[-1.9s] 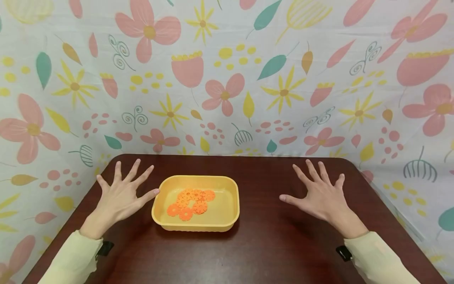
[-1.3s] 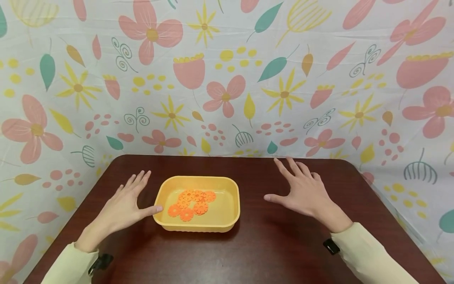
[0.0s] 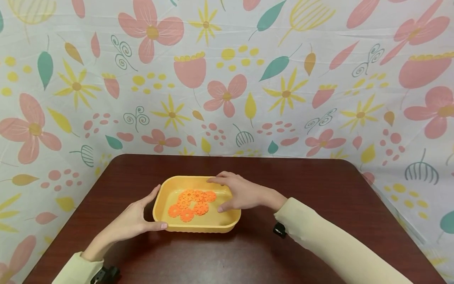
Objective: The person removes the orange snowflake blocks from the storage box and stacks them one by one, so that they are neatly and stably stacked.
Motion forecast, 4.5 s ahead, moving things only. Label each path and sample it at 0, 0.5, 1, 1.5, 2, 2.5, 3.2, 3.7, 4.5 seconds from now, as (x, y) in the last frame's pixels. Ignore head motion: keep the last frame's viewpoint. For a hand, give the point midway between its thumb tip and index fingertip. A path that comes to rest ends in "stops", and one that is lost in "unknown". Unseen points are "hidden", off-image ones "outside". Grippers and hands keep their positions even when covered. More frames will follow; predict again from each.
orange snowflake block: (201, 208) (201, 208) (201, 208) (201, 208) (201, 208) (200, 209) (198, 207) (199, 205) (215, 190)
right hand: (220, 196) (211, 205) (209, 208) (210, 209) (210, 210) (209, 211) (207, 209) (207, 206) (222, 191)

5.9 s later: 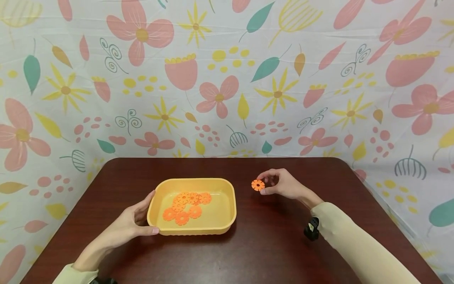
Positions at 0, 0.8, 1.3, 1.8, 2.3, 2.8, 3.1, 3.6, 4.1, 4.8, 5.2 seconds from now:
orange snowflake block: (258, 185) (261, 190) (262, 190) stops
right hand: (267, 186) (269, 191) (270, 191) (271, 193) (272, 194) (272, 192) (272, 186) (260, 182) (237, 185) (209, 203) (205, 208)

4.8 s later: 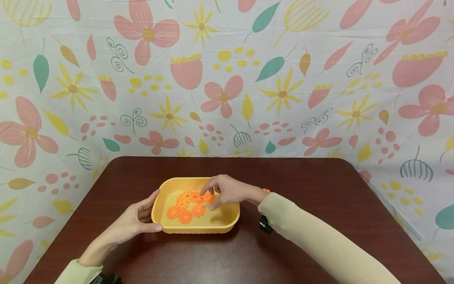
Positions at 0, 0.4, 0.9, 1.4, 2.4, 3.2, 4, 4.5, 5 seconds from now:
orange snowflake block: (199, 211) (199, 211) (199, 211) (199, 211) (199, 210) (199, 209) (200, 207) (203, 203) (216, 196)
right hand: (213, 202) (209, 207) (207, 210) (207, 211) (208, 211) (207, 212) (207, 209) (209, 204) (223, 198)

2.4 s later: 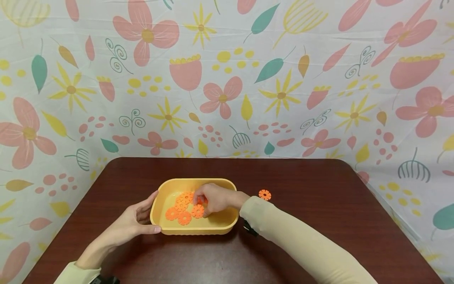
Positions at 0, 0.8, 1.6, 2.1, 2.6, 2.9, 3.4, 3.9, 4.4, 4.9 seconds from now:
orange snowflake block: (198, 211) (198, 210) (199, 208) (202, 204) (215, 197) (226, 194) (250, 189) (265, 191) stops
right hand: (208, 212) (206, 213) (206, 210) (208, 205) (222, 199) (233, 196) (257, 191) (271, 192) stops

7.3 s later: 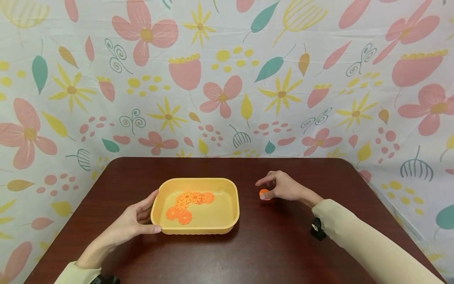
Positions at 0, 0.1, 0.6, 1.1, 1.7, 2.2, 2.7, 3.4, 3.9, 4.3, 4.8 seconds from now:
right hand: (266, 191) (262, 191) (238, 192) (211, 202) (198, 212) (196, 216) (195, 218) (196, 217) (201, 215) (201, 215) (198, 211)

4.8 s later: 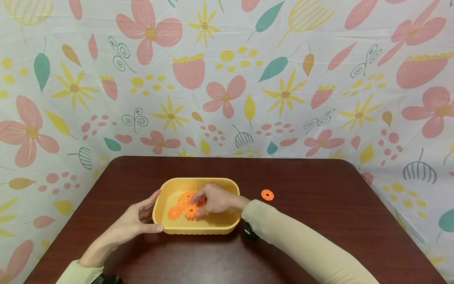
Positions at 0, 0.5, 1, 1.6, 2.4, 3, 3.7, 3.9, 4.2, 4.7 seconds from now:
orange snowflake block: (191, 211) (191, 206) (195, 202) (205, 198) (228, 189) (255, 185) (270, 192) stops
right hand: (200, 211) (200, 207) (204, 202) (212, 198) (237, 191) (264, 186) (279, 192) stops

